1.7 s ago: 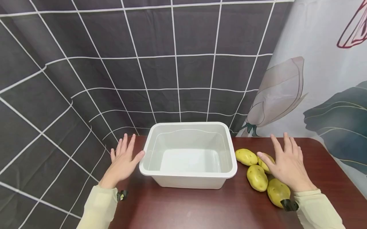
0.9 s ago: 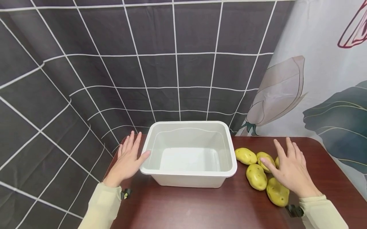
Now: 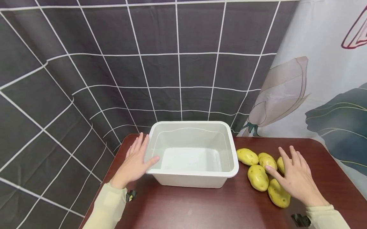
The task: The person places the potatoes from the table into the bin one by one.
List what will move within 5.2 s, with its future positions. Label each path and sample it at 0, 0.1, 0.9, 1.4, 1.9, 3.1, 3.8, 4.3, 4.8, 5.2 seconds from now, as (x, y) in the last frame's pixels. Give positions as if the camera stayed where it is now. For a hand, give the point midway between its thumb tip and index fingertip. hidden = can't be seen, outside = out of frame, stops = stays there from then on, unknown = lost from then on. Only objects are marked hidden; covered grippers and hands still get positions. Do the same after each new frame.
yellow potato: (279, 193) (279, 193) (279, 193) (279, 193) (279, 193) (277, 191) (279, 191) (281, 190) (282, 188) (281, 185)
left hand: (155, 146) (156, 147) (158, 153) stops
right hand: (277, 158) (278, 159) (278, 168) (277, 174) (276, 181) (276, 187) (279, 188) (282, 187) (283, 186) (283, 182)

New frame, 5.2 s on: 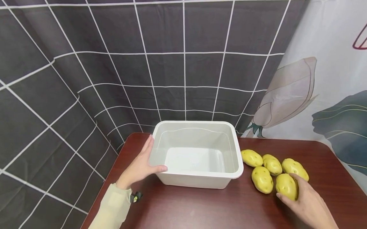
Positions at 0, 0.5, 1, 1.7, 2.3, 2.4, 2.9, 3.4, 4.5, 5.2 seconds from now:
yellow potato: (287, 188) (285, 184) (285, 181) (284, 178) (282, 175) (281, 173) (278, 170) (275, 167) (266, 160) (260, 154)
right hand: (288, 184) (286, 181) (285, 177) (285, 174) (281, 171) (281, 170) (278, 166) (276, 164) (266, 158) (260, 152)

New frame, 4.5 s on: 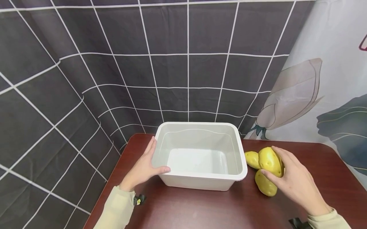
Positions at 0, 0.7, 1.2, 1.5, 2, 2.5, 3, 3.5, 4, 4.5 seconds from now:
yellow potato: (271, 162) (264, 156) (259, 153) (257, 151) (251, 150) (244, 150) (237, 151) (230, 153) (228, 154) (227, 155)
right hand: (270, 160) (264, 154) (258, 151) (255, 149) (249, 148) (242, 149) (236, 149) (228, 151) (226, 152) (225, 155)

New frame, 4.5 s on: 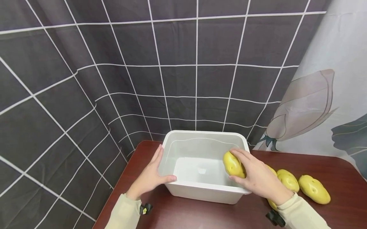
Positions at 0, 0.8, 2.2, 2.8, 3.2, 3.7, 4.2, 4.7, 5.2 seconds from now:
yellow potato: (235, 165) (232, 167) (227, 184) stops
right hand: (232, 165) (230, 166) (243, 161) (255, 159) (261, 159) (268, 161) (272, 163) (276, 167) (276, 173)

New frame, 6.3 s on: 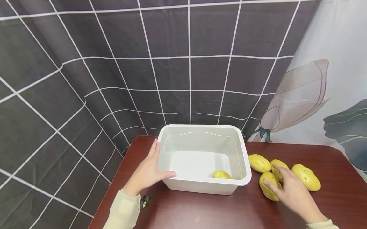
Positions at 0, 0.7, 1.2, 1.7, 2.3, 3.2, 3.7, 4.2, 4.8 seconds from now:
right hand: (272, 175) (273, 179) (273, 180) (271, 182) (273, 185) (272, 184) stops

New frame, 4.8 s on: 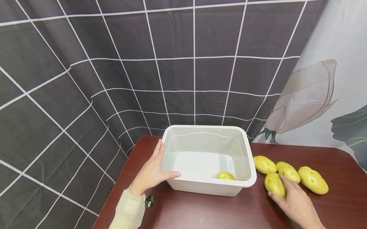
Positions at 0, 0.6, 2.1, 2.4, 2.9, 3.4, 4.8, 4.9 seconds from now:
yellow potato: (275, 186) (277, 186) (275, 185) (276, 185) (276, 183) (276, 182) (280, 173) (280, 173)
right hand: (278, 183) (280, 183) (278, 181) (279, 182) (278, 181) (280, 180) (282, 173) (282, 172)

